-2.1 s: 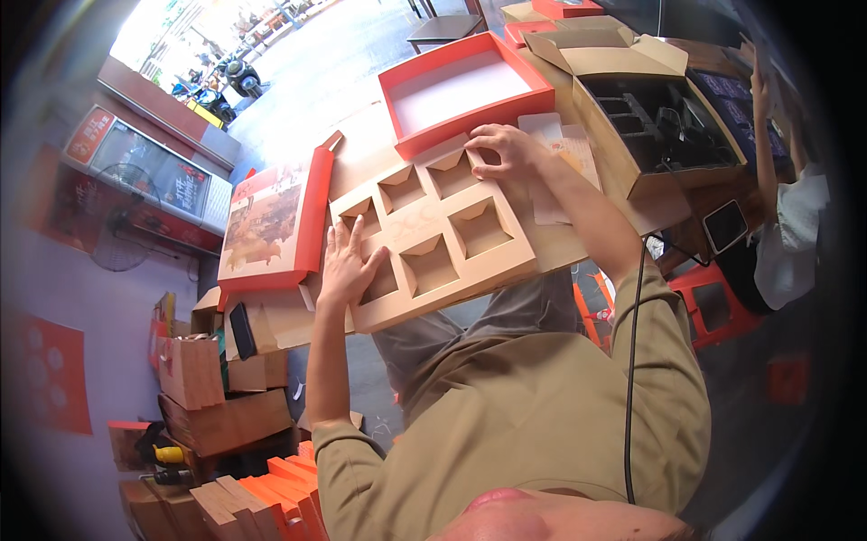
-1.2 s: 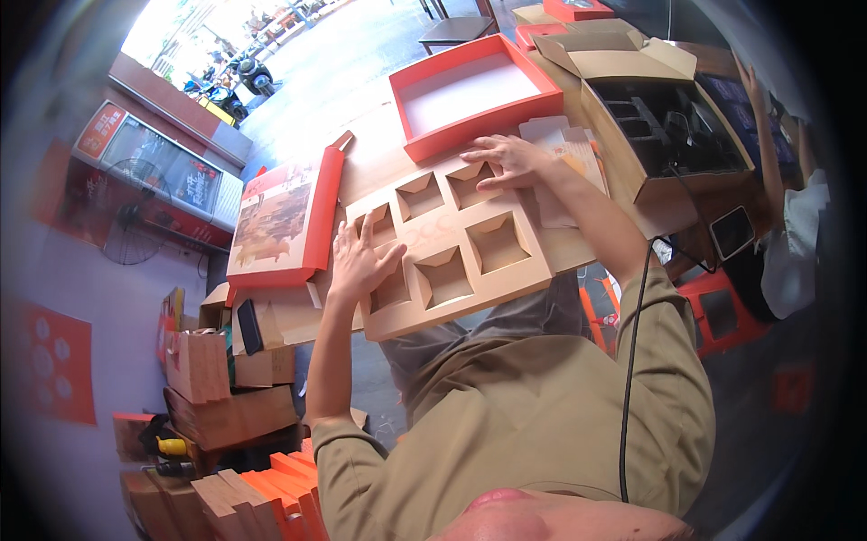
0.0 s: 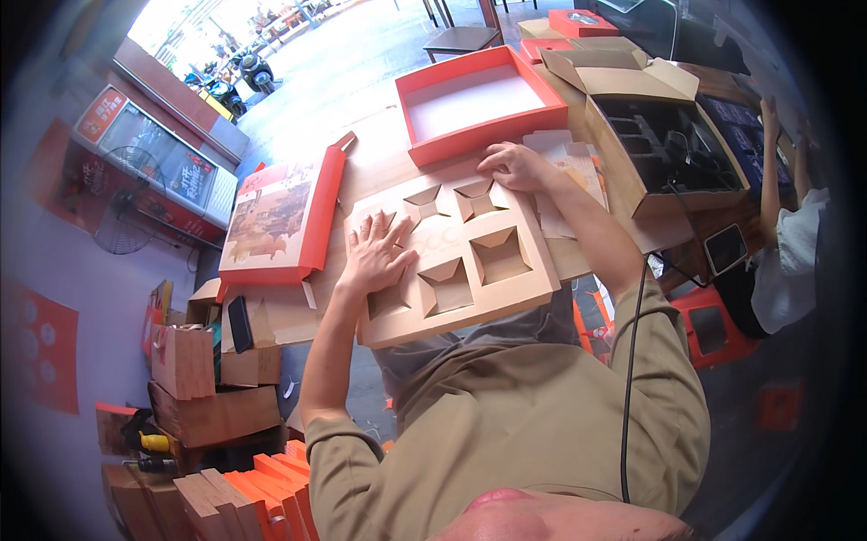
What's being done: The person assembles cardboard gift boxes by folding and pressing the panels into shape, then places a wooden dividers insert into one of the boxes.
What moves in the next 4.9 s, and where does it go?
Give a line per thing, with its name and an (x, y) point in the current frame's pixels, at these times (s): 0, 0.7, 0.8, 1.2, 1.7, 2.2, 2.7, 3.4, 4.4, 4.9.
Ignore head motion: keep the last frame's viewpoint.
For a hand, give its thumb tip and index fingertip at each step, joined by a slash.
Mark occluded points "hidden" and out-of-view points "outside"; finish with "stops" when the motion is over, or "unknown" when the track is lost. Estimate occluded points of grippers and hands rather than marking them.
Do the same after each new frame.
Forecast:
tan six-compartment divider insert: (444, 246) (429, 242) (427, 244) (431, 241) (431, 238) (427, 235) (426, 230) (426, 237) (432, 243) (434, 242)
left hand: (417, 256)/(405, 219) (406, 248)/(395, 210) (405, 246)/(394, 210) (412, 245)/(400, 210) (421, 255)/(407, 217) (457, 305)/(454, 258) (458, 299)/(454, 255) (415, 288)/(388, 247) (409, 252)/(386, 204) (425, 242)/(405, 203)
right hand: (491, 175)/(481, 170) (485, 209)/(470, 176) (489, 217)/(469, 174) (489, 215)/(469, 170) (490, 221)/(472, 171) (485, 217)/(468, 168) (482, 215)/(468, 163) (486, 220)/(468, 168) stops

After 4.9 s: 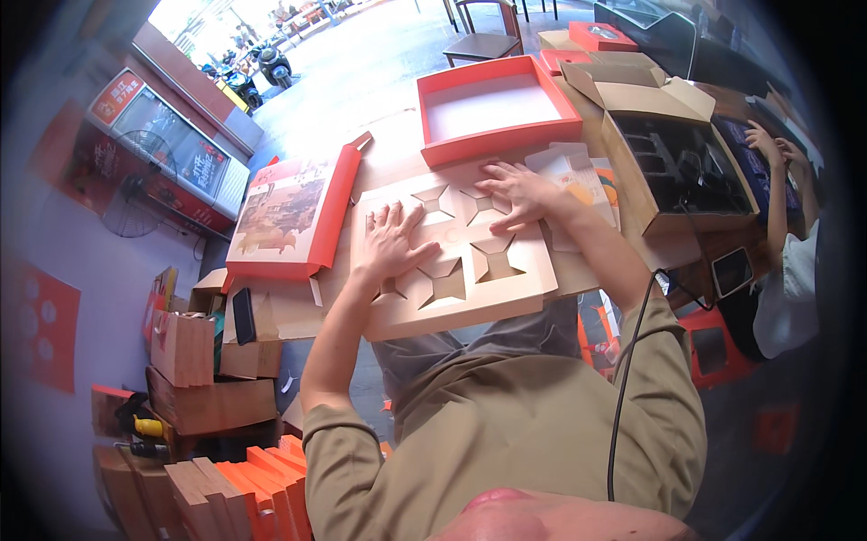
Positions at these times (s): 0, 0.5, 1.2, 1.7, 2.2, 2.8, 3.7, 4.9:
left hand: (435, 248)/(417, 207) (432, 241)/(408, 202) (499, 321)/(497, 263) (483, 315)/(490, 279) (483, 320)/(486, 294) (455, 299)/(455, 286) (467, 325)/(466, 292) (433, 320)/(438, 308)
right hand: (496, 235)/(479, 184) (498, 238)/(477, 187) (496, 239)/(473, 187) (498, 235)/(477, 184) (497, 235)/(477, 184) (492, 222)/(480, 185) (493, 230)/(480, 181) (531, 144)/(521, 141)

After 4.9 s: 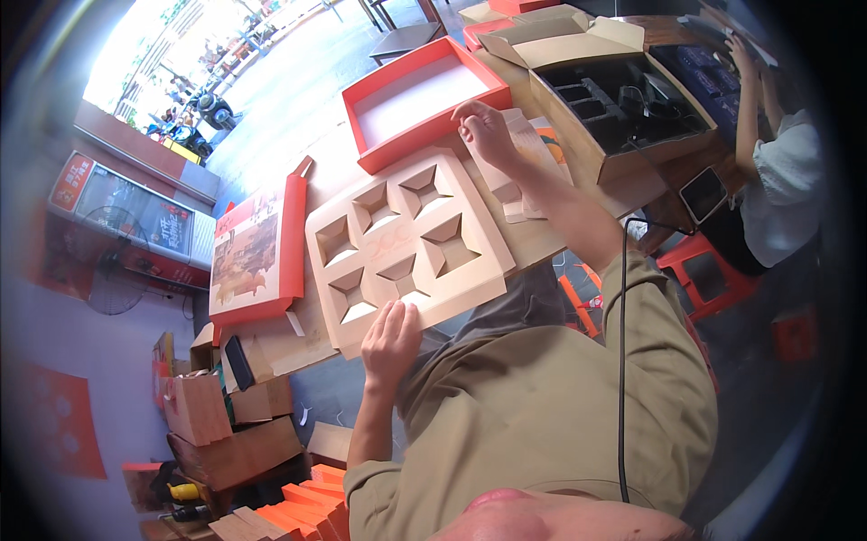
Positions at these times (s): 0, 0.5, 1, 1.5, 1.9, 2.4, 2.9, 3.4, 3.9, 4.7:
tan six-compartment divider insert: (396, 249) (395, 243) (315, 221) (139, 241) (218, 254) (245, 252) stops
stack of flat printed carton blanks: (531, 160) (531, 160) (531, 160) (531, 160) (531, 160) (531, 160) (531, 160) (531, 160) (503, 177) (456, 195)
left hand: (411, 320)/(411, 307) (417, 316)/(415, 302) (269, 318)/(266, 309) (115, 306)/(126, 304) (229, 254)/(224, 250) (270, 254)/(261, 242) (329, 294)/(308, 266) (514, 213)/(506, 184) (494, 187)/(487, 166) (462, 193)/(456, 171)
right hand: (463, 122)/(453, 121) (499, 81)/(492, 81) (464, 132)/(462, 136) (458, 142)/(458, 144) (458, 146)/(459, 146) (461, 147)/(462, 147) (460, 142)/(463, 146) (512, 114)/(514, 108) (511, 184)/(519, 155) (494, 180)/(492, 157)

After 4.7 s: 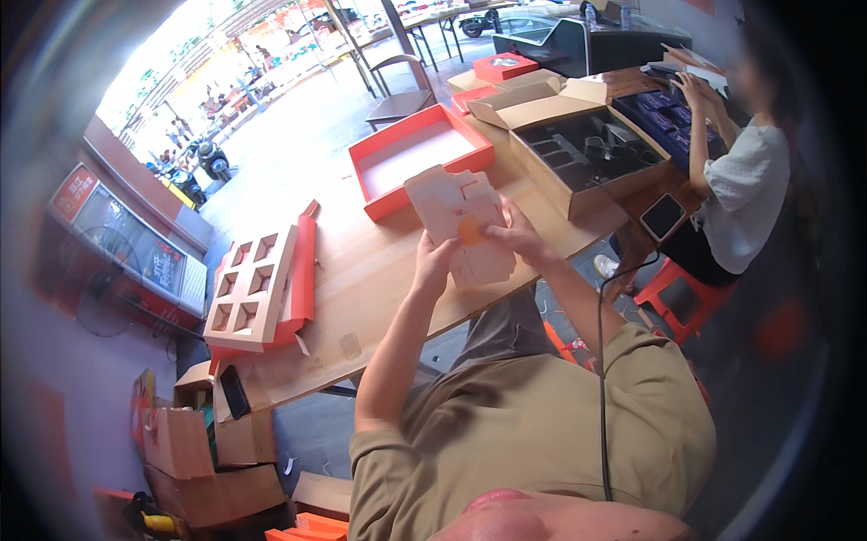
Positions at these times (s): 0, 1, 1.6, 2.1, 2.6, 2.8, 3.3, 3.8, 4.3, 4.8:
tan six-compartment divider insert: (251, 285) (251, 285) (239, 246) (252, 277) stops
red box tray with white interior: (417, 156) (417, 156) (417, 156) (417, 156) (425, 157) (420, 167) (409, 188) (400, 195) stops
stack of flat printed carton blanks: (461, 226) (441, 259) (284, 276) hidden hidden hidden hidden hidden hidden hidden
red box lid with printed picture: (297, 277) (296, 270) (264, 232) (301, 264) stops
left hand: (460, 235)/(455, 217) (294, 311)/(281, 287) (237, 289)/(232, 273) (305, 313)/(291, 301) (343, 284)/(317, 252) (357, 261)/(335, 234) (352, 243)/(326, 228) (362, 248)/(353, 241) (357, 244)/(344, 235) (355, 247)/(340, 232)
right hand: (487, 225)/(485, 207) (455, 251)/(443, 242) (287, 274)/(290, 265) (320, 269)/(314, 261) (422, 211)/(416, 181) (423, 211)/(424, 191) (458, 196)/(454, 187) (468, 178)/(459, 170) (468, 187)/(459, 169) (462, 182)/(455, 165)

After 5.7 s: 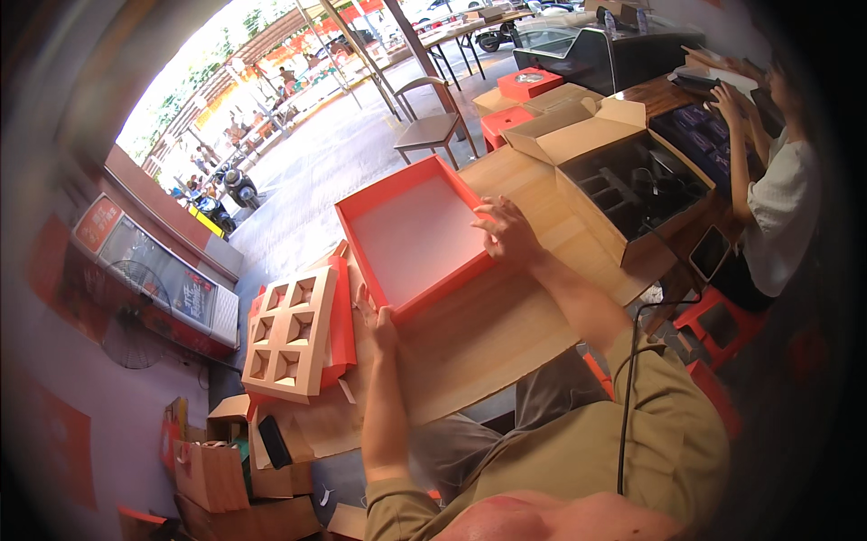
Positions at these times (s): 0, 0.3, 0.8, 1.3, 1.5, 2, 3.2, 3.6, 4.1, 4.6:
red box tray with white interior: (417, 235) (421, 222) (422, 219) (427, 223) (415, 214) (420, 230) (431, 229) (437, 222) stops
left hand: (388, 305)/(360, 282) (408, 311)/(373, 279) (413, 311)/(376, 281) (412, 314)/(382, 280) (412, 313)/(380, 284) (390, 299)/(352, 286) (421, 306)/(407, 305) (431, 306)/(419, 303) stops
right hand: (486, 238)/(474, 224) (471, 270)/(479, 265) (476, 277)/(486, 267) (474, 283)/(485, 263) (468, 298)/(459, 282) (494, 256)/(493, 263) (487, 275)/(484, 272) (483, 263)/(500, 252) stops

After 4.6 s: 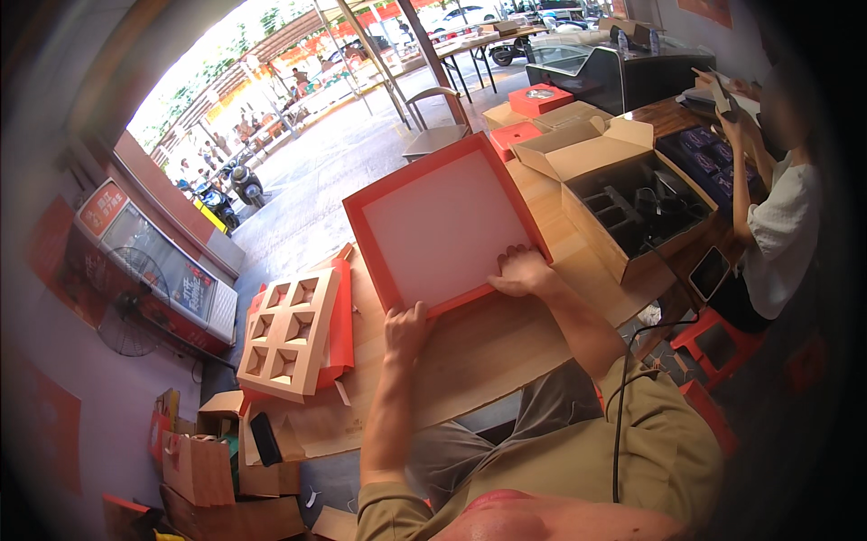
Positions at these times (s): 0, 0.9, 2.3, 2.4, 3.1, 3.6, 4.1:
red box tray with white interior: (444, 227) (440, 228) (428, 226) (427, 226) (421, 231) (443, 218) (399, 212)
left hand: (436, 313)/(420, 314) (434, 317)/(420, 310) (430, 317)/(426, 299) (431, 317)/(425, 298) (388, 302)/(363, 290) (419, 302)/(391, 285) (369, 303)/(340, 298)
right hand: (490, 278)/(505, 262) (484, 285)/(501, 262) (479, 298)/(473, 281) (480, 296)/(472, 281) (469, 304)/(452, 281) (433, 336)/(425, 301) (467, 297)/(445, 279)

